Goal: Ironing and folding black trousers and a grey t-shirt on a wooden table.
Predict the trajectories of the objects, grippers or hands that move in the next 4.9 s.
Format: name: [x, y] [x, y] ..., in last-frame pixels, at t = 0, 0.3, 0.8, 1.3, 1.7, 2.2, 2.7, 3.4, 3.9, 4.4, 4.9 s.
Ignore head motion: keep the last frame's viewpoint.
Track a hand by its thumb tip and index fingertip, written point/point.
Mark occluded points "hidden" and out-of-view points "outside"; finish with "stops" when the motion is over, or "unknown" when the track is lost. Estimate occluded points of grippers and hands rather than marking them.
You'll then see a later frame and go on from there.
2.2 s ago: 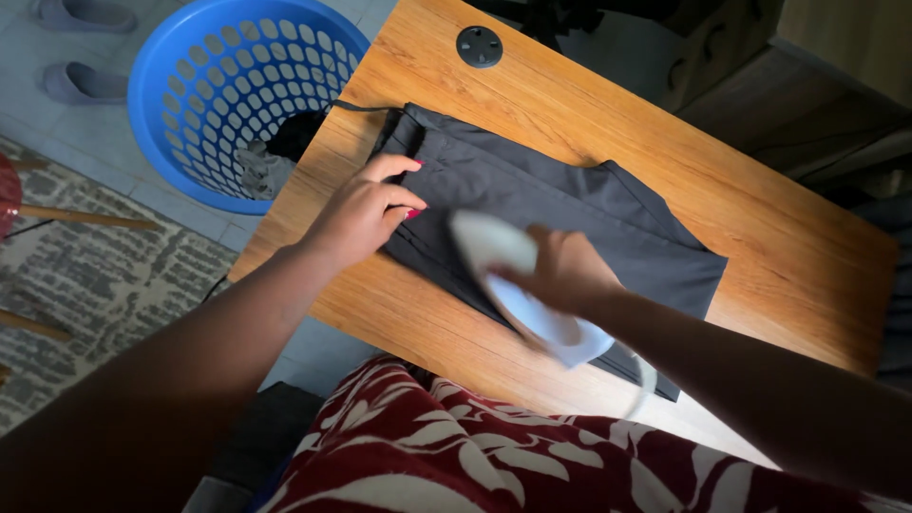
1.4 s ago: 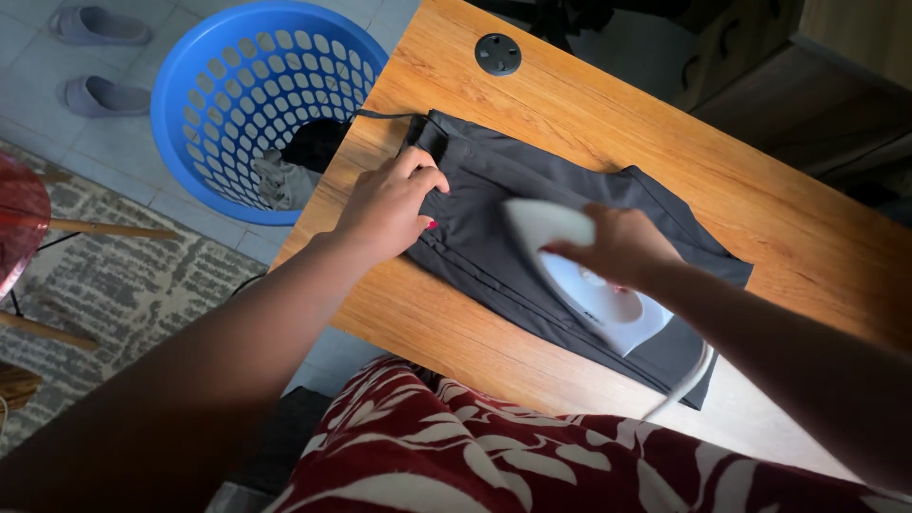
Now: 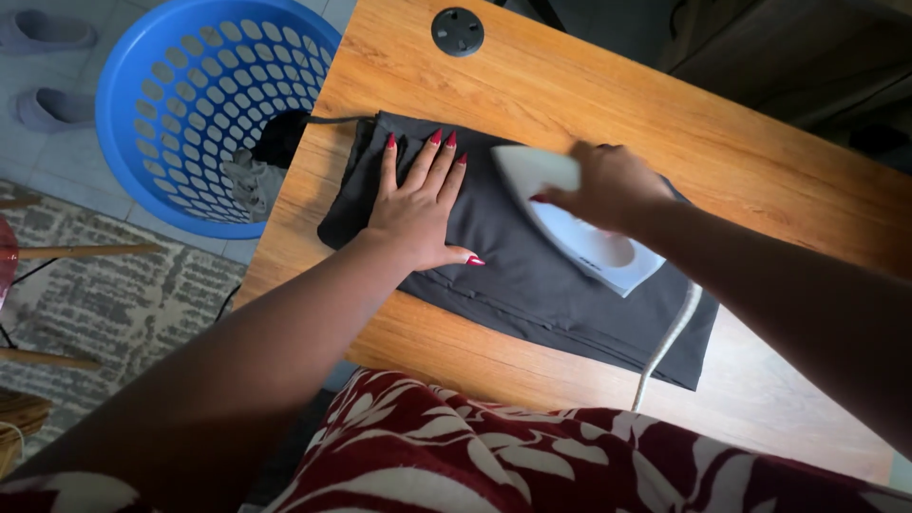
white electric iron: [584, 221] [656, 252] [667, 253] [713, 312] [729, 362] [716, 389] [668, 359] [623, 324] [603, 278] [629, 359] [769, 356]
black trousers: [516, 254] [516, 254] [516, 254] [516, 254] [516, 254] [510, 235] [508, 237] [507, 234] [513, 240] stops
left hand: [471, 265]/[457, 161] [472, 261]/[458, 158] [539, 294]/[540, 213] [546, 292]/[537, 202] [548, 291]/[540, 201] [567, 325]/[588, 261] [540, 319]/[560, 241] [517, 307]/[520, 210] [513, 312]/[502, 203] stops
right hand: [534, 199]/[583, 168] [623, 224]/[664, 212] [636, 220]/[681, 220] [689, 280]/[727, 287] [694, 330]/[732, 329] [677, 366]/[710, 341] [633, 375]/[644, 321] [581, 330]/[599, 287] [558, 254]/[599, 232] [588, 347]/[613, 310] [752, 356]/[759, 345]

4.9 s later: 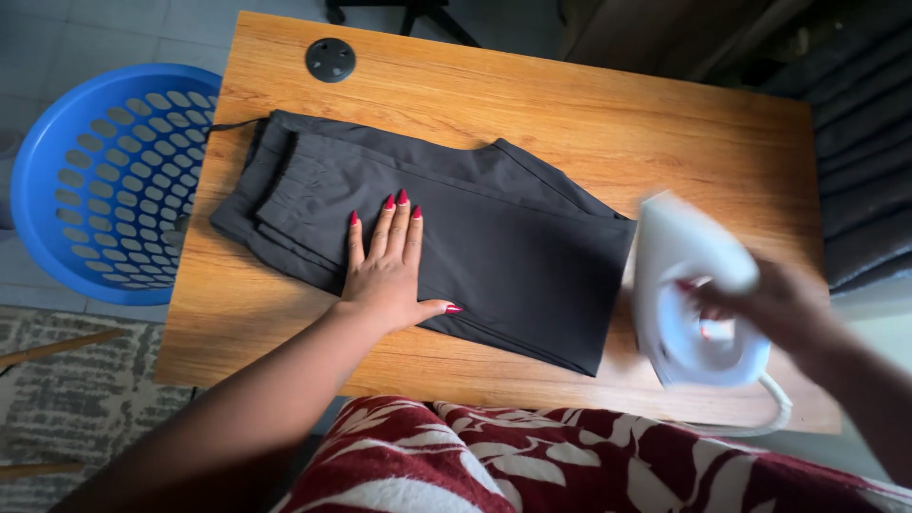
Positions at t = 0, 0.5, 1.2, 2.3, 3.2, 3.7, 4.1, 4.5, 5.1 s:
white electric iron: [694, 292] [835, 303] [818, 365] stops
black trousers: [435, 242] [435, 242] [435, 242] [521, 328] [452, 297] [432, 262] [479, 265] [521, 288] [527, 285]
left hand: [448, 311]/[413, 210] [518, 365]/[516, 277] [589, 397]/[598, 318] [564, 373]/[598, 345] [328, 297]/[351, 294] [334, 248]/[319, 238] [389, 282]/[372, 278] [443, 331]/[418, 315] [524, 345]/[502, 257]
right hand: [682, 295]/[690, 283] [835, 331]/[858, 302] [732, 421]/[710, 422] [707, 277]/[700, 285] [441, 321]/[432, 307] [462, 352]/[445, 303] [465, 344]/[454, 287] [464, 365]/[446, 306] [552, 341]/[588, 286]

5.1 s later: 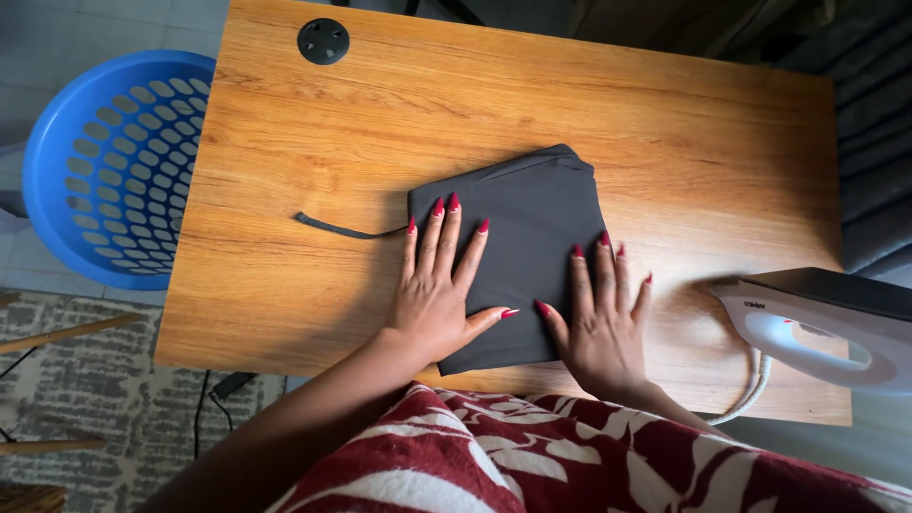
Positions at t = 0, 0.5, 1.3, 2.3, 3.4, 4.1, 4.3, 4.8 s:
white electric iron: [819, 328] [819, 328] [832, 302] [538, 257] [608, 244] [617, 265] [622, 263] [586, 304]
left hand: [509, 312]/[483, 222] [509, 315]/[496, 238] [503, 315]/[470, 232] [483, 335]/[419, 230] [514, 344]/[512, 253] [509, 342]/[511, 252] [507, 343]/[510, 253] [504, 345]/[500, 244]
right hand: [539, 308]/[575, 251] [669, 327]/[678, 303] [830, 321]/[839, 311] [500, 220]/[549, 200] [576, 200]/[600, 162] [584, 217]/[608, 178] [593, 223]/[617, 185] [551, 277]/[558, 223]

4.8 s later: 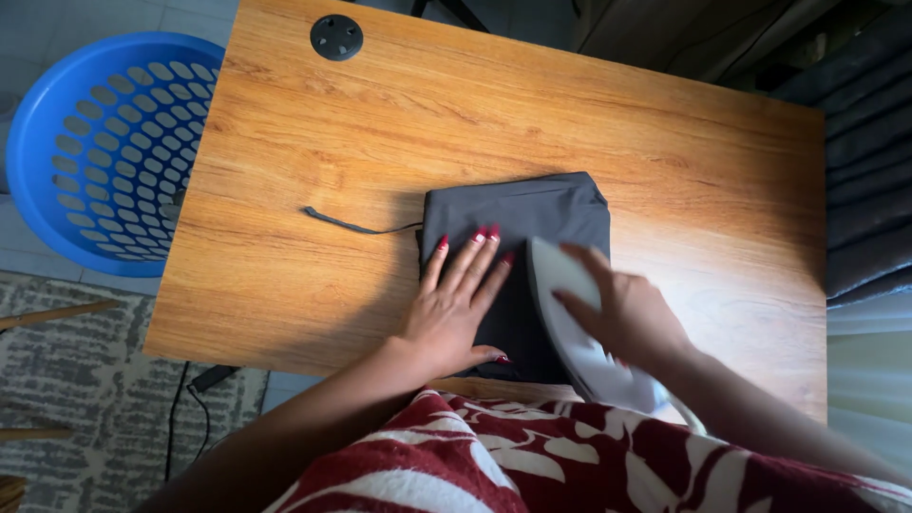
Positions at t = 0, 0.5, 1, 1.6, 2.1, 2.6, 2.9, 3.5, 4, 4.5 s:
white electric iron: [591, 328] [554, 295] [574, 330] [608, 342] [631, 340] [629, 284] [603, 321] [523, 314] [564, 334] [573, 283]
black trousers: [516, 275] [516, 275] [516, 275] [516, 275] [510, 266] [496, 272] stops
left hand: [501, 360]/[504, 260] [503, 362]/[468, 241] [497, 357]/[466, 239] [495, 357]/[465, 237] [498, 343]/[466, 222] [496, 345]/[464, 226] [489, 347]/[461, 226] [446, 339]/[391, 230] stops
right hand: [553, 297]/[563, 244] [510, 262]/[523, 215] [523, 308]/[528, 252] [560, 310]/[578, 257] [582, 302]/[598, 251] [599, 245]/[625, 207] [567, 293]/[581, 240] [468, 309]/[466, 245] [516, 323]/[510, 263] [534, 251]/[560, 204]

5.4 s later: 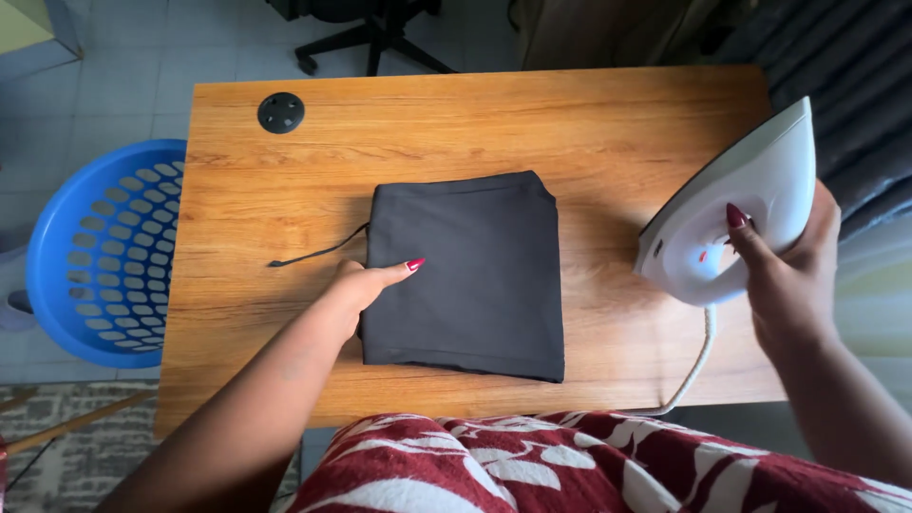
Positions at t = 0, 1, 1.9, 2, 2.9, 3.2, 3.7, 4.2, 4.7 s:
white electric iron: [730, 211] [727, 266] stops
black trousers: [463, 276] [441, 212] outside outside outside outside hidden hidden hidden
left hand: [412, 268]/[379, 275] [400, 194]/[405, 199] [533, 510]/[568, 483] outside/[581, 510] [522, 444]/[524, 435] [495, 410]/[502, 405] [368, 353]/[382, 341] [212, 361]/[232, 351] [107, 387]/[132, 371]
right hand: [728, 228]/[782, 188] [727, 344]/[746, 338] outside outside outside outside [437, 361]/[415, 361] [249, 329]/[245, 340] [118, 351]/[135, 354]

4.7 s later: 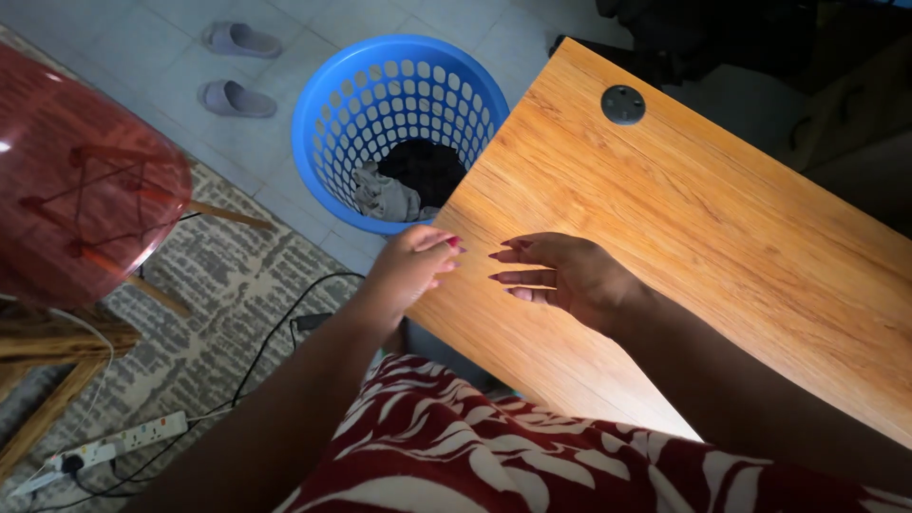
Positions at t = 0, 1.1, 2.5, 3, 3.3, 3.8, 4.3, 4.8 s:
grey t-shirt: [385, 195] [284, 9] [540, 204] [593, 229] [578, 243] [548, 240] [611, 288] [629, 274]
left hand: [453, 246]/[453, 241] [348, 42]/[356, 17] [762, 293]/[756, 282] [724, 195]/[712, 202] [665, 174]/[677, 183] [759, 151]/[768, 182] [771, 267]/[723, 197] [743, 160]/[761, 175]
right hand: [530, 237]/[511, 242] [531, 138]/[580, 131] [762, 217]/[729, 214] [896, 218]/[848, 185] [891, 273]/[834, 253] [767, 283]/[760, 257] [851, 237]/[800, 226] [886, 223]/[867, 218]

